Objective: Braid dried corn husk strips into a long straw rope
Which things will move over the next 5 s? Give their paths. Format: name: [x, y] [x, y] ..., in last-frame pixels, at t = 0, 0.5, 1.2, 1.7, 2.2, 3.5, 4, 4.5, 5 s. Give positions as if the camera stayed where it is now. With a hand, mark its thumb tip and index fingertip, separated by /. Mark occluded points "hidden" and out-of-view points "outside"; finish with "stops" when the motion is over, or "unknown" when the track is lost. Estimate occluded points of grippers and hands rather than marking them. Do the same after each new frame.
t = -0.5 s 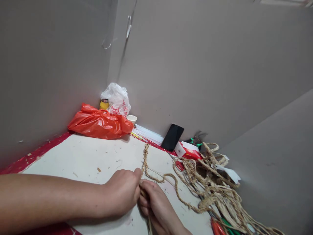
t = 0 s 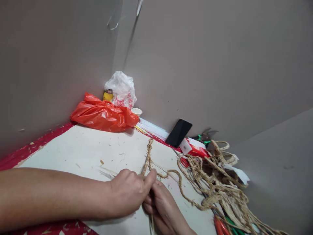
left hand: [140, 191]/[153, 171] [148, 203]/[165, 185] [148, 202]/[159, 190] [144, 188]/[145, 180] [135, 183]/[142, 176] [147, 180]/[140, 182] [150, 178]/[140, 184] [145, 179]/[142, 187] [144, 180]/[138, 185]
right hand: [143, 176]/[148, 191] [142, 179]/[139, 182] [142, 177]/[140, 180] [142, 176]/[141, 184] [142, 179]/[138, 174] [147, 174]/[144, 165] [146, 175]/[147, 166] [147, 179]/[141, 172] [145, 180]/[150, 200]

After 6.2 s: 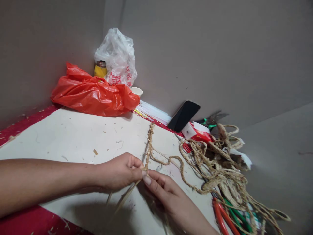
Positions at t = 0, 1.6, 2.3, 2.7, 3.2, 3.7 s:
left hand: [150, 176]/[142, 183] [140, 166]/[141, 167] [140, 176]/[142, 187] [142, 177]/[138, 185] [145, 179]/[141, 194] [152, 178]/[145, 186]
right hand: [144, 174]/[138, 187] [146, 175]/[146, 188] [145, 175]/[141, 188] [145, 178]/[140, 190] [139, 181]/[139, 202] [159, 192]/[161, 204]

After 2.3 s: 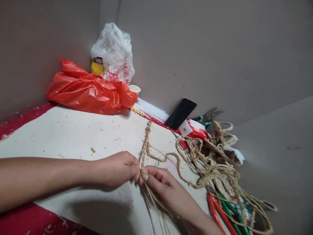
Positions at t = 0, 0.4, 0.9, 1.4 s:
left hand: [137, 173]/[139, 184] [140, 174]/[135, 181] [143, 176]/[139, 190] [149, 175]/[142, 183]
right hand: [143, 172]/[138, 184] [142, 175]/[138, 187] [137, 178]/[137, 198] [156, 188]/[158, 199]

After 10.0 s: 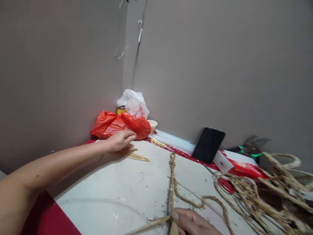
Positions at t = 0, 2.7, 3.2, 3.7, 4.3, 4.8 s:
braided corn husk rope: hidden hidden hidden [171, 192] [175, 182] [173, 180]
wide corn husk strip: hidden [85, 171] [90, 162] [122, 195] [143, 219] [141, 223]
left hand: [135, 138]/[134, 140] [122, 154]/[120, 158] [111, 147]/[113, 145] [131, 162]/[129, 160] [172, 207]/[163, 193] [172, 206]/[165, 196]

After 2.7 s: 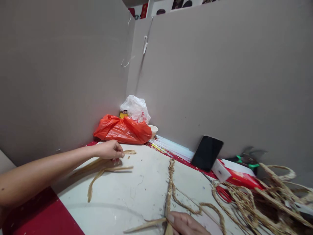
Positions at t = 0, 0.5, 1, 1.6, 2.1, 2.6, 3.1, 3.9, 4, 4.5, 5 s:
braided corn husk rope: hidden hidden [169, 194] [173, 184] [172, 183] [172, 183] [173, 184] [170, 200] [168, 192] [167, 193] [169, 190]
wide corn husk strip: [88, 170] [93, 161] [123, 193] [141, 217] [138, 222] [146, 225] [146, 228] [147, 224] [134, 188] [90, 158] [90, 158]
left hand: [123, 156]/[121, 159] [113, 149]/[115, 146] [132, 162]/[131, 161] [170, 207]/[162, 195] [169, 206]/[163, 198] [167, 208]/[163, 199] [168, 210]/[162, 199] [173, 207]/[167, 200] [162, 174]/[159, 171] [150, 188]/[145, 192] [170, 204]/[168, 218]

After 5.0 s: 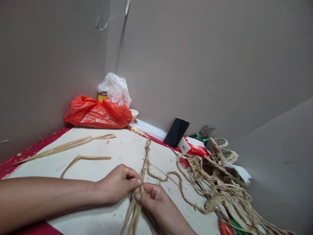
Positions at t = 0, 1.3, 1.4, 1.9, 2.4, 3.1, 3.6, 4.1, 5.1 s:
left hand: [145, 183]/[142, 195] [140, 190]/[138, 189] [138, 190]/[137, 187] [136, 191]/[136, 193] [142, 189]/[137, 192] [143, 191]/[136, 187] [137, 186]/[135, 190] [135, 189]/[136, 192] [137, 189]/[137, 196]
right hand: [136, 194]/[132, 199] [139, 188]/[132, 196] [139, 188]/[131, 197] [137, 186]/[130, 199] [136, 190]/[134, 203] [137, 191]/[142, 208] [135, 186]/[136, 204] [138, 183]/[144, 200] [138, 188]/[141, 201]

